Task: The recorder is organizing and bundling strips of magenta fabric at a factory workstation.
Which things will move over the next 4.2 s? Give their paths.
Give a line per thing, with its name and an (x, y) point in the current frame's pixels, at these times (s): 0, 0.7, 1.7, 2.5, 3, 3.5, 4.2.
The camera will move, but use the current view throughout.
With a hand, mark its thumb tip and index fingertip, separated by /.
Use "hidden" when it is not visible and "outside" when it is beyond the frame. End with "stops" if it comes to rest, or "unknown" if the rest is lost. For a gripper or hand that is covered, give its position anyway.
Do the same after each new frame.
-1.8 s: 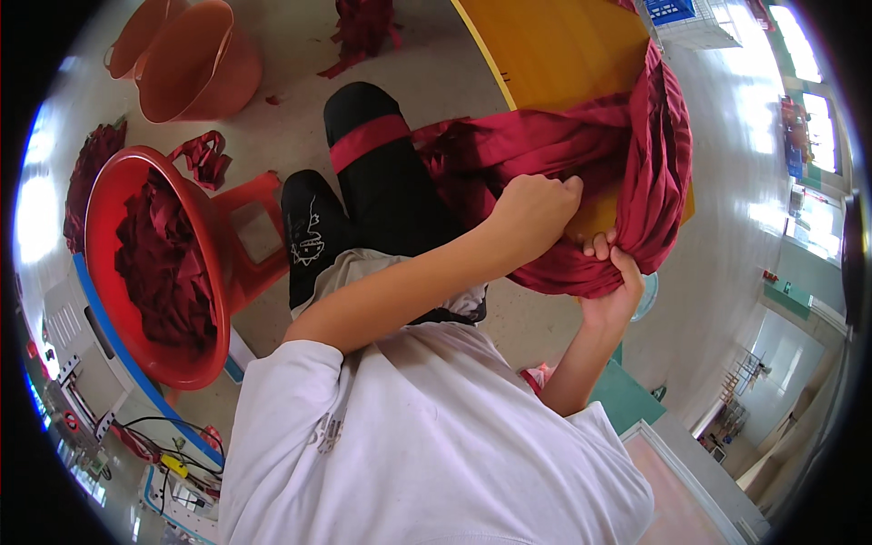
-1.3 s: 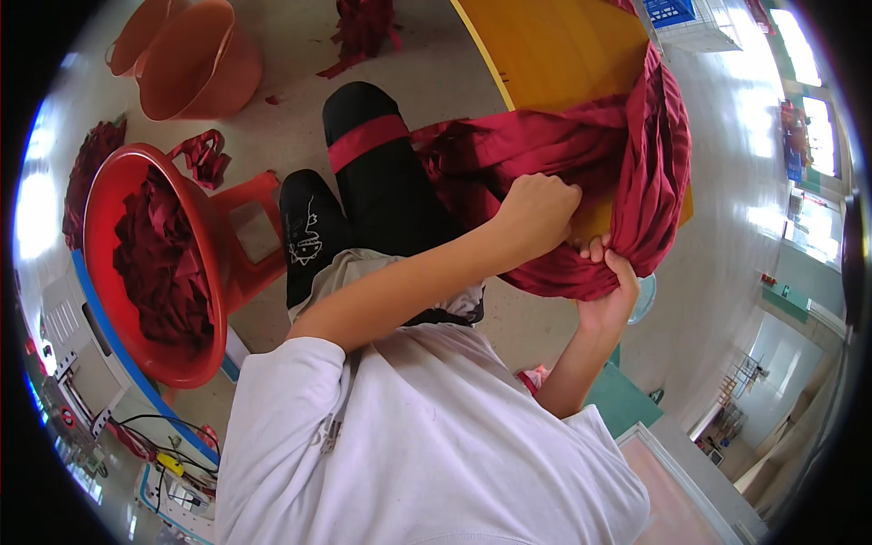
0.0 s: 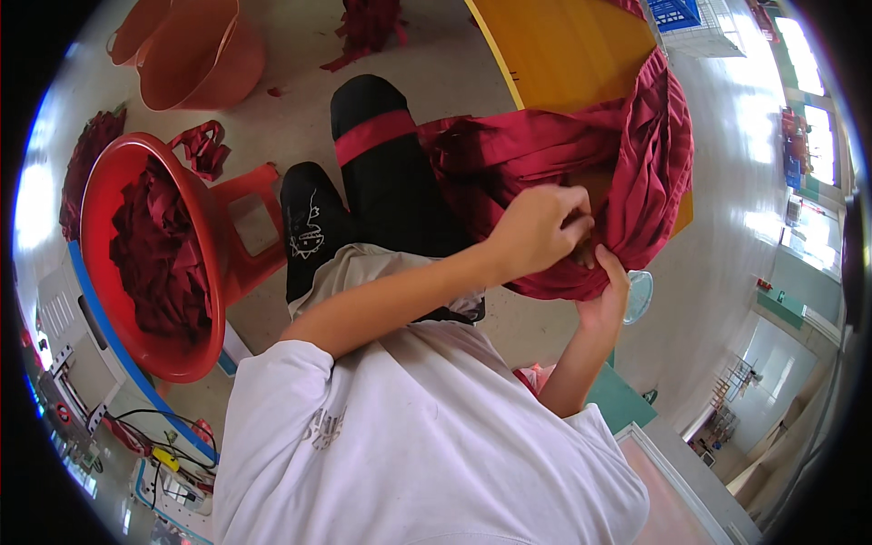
left hand: (593, 227)/(583, 223) (551, 177)/(552, 164) (588, 221)/(585, 219) (567, 199)/(570, 187) (585, 186)/(578, 183) (585, 222)/(581, 216) (585, 268)/(590, 255)
right hand: (601, 248)/(595, 234) (605, 248)/(607, 224) (615, 246)/(604, 228) (616, 251)/(613, 234) (620, 252)/(614, 235) (602, 241)/(603, 220) (621, 255)/(610, 234)

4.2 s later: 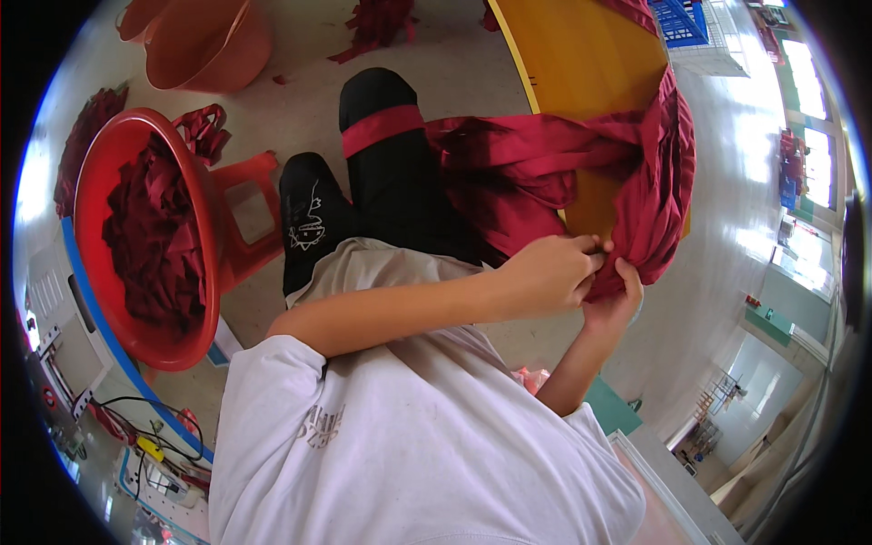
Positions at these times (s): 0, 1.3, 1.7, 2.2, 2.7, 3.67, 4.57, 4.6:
left hand: (587, 272)/(592, 259) (597, 192)/(594, 183) (596, 263)/(588, 260) (558, 205)/(548, 190) (591, 255)/(584, 249) (578, 175)/(583, 163) (595, 251)/(609, 237) (593, 256)/(608, 242)

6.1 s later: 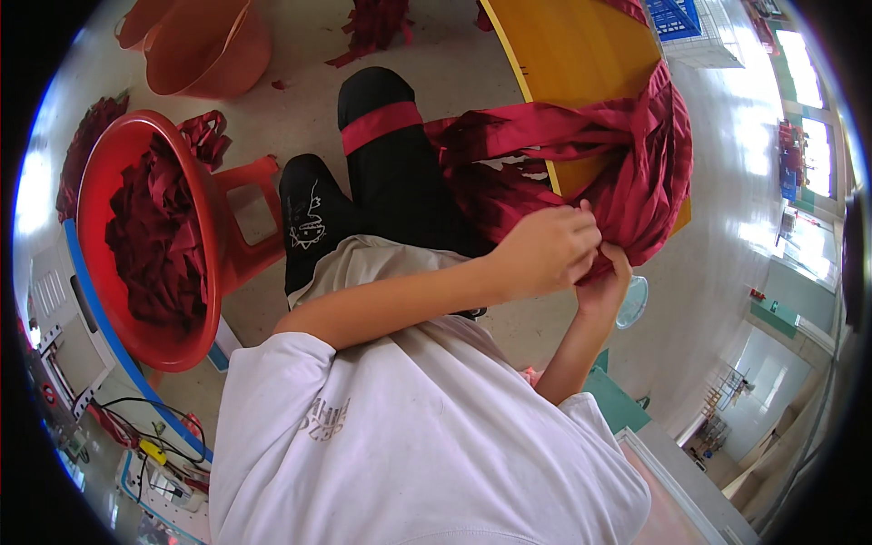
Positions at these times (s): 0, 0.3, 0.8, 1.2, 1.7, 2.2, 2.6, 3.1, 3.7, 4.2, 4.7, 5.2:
left hand: (586, 260)/(581, 254) (576, 223)/(569, 209) (581, 198)/(578, 188) (584, 207)/(581, 198) (580, 231)/(582, 226) (577, 243)/(574, 238) (562, 158)/(565, 147) (580, 234)/(582, 226) (541, 157)/(527, 142) (540, 152)/(526, 146) (590, 249)/(582, 240) (536, 171)/(528, 156)
right hand: (606, 246)/(599, 214) (612, 259)/(605, 240) (600, 245)/(600, 223) (605, 254)/(602, 227) (601, 247)/(605, 219) stops

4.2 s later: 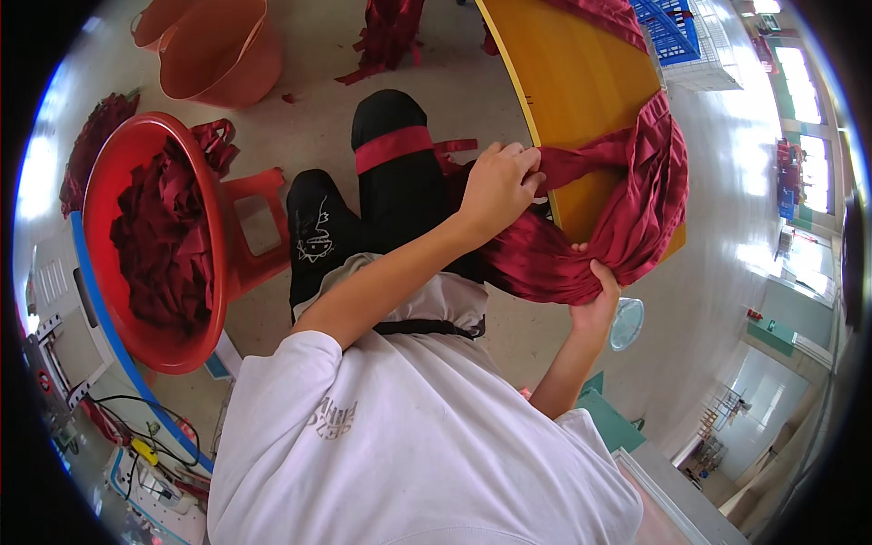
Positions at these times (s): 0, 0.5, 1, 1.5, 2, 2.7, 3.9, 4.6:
left hand: (541, 178)/(528, 171) (587, 270)/(579, 262) (537, 195)/(530, 181) (534, 192)/(524, 185) (576, 234)/(571, 229) (535, 190)/(528, 178) (538, 190)/(535, 182) (565, 277)/(566, 272)

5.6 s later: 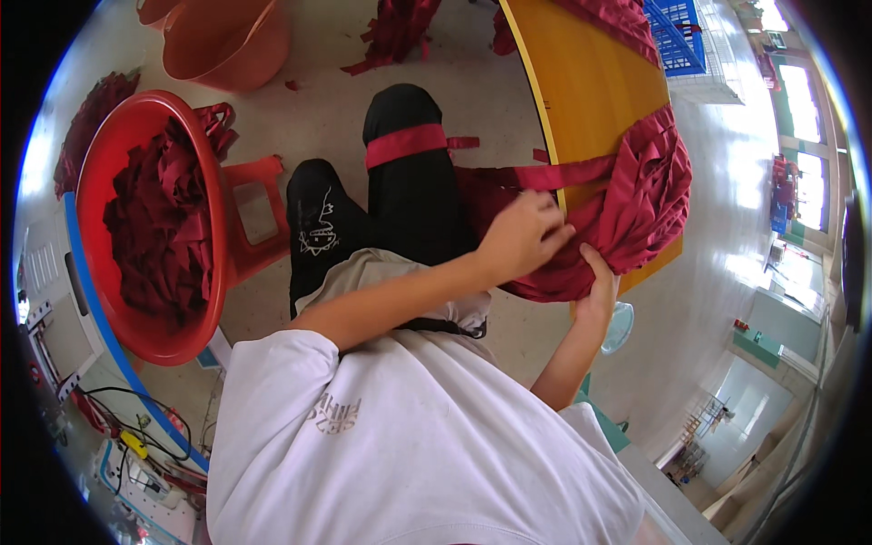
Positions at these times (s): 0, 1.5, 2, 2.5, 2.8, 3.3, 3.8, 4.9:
bundle of magenta fabric strips: (627, 218) (596, 191) (596, 191) (596, 191) (596, 191) hidden hidden hidden
long magenta fabric strip: (406, 142) (470, 217) (186, 356) (47, 356) (141, 253) (155, 249) stops
short magenta fabric strip: hidden hidden hidden hidden (199, 507) (186, 482) (195, 517) (209, 492)
short magenta fabric strip: hidden hidden hidden hidden (106, 436) (106, 436) (106, 436) (104, 408)
left hand: (562, 235)/(560, 216) (441, 254)/(440, 241) (135, 461)/(129, 455) (155, 404)/(147, 400) (188, 378)/(174, 378) (201, 484)/(206, 491) (196, 529)/(193, 524) (96, 385)/(91, 392)
right hand: (582, 248)/(604, 227) (429, 205)/(440, 146) (315, 217)/(286, 215) unknown

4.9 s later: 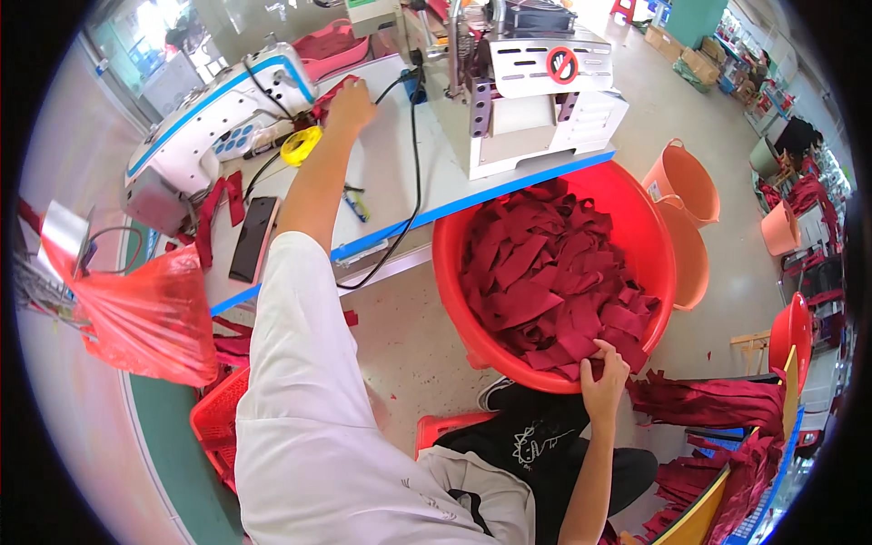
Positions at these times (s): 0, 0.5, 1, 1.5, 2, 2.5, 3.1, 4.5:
short magenta fabric strip: (207, 222) (207, 222) (207, 222) (207, 222) (207, 222) (207, 222) (207, 222) (548, 404)
short magenta fabric strip: (331, 95) (356, 101) (375, 77) (357, 80) (340, 114) stops
left hand: (366, 100)/(359, 86) (342, 106)/(339, 99) (367, 95)/(363, 92) (358, 88)/(349, 93) (266, 146)/(264, 151) (291, 130)/(290, 125) (284, 132)/(282, 126) (611, 368)/(595, 387)
right hand: (588, 362)/(599, 342) (583, 362)/(595, 344) (581, 359)/(588, 348) (585, 356)/(591, 344) (585, 361)/(591, 349) (587, 361)/(593, 353) (586, 358)/(592, 350) (615, 404)/(609, 410)

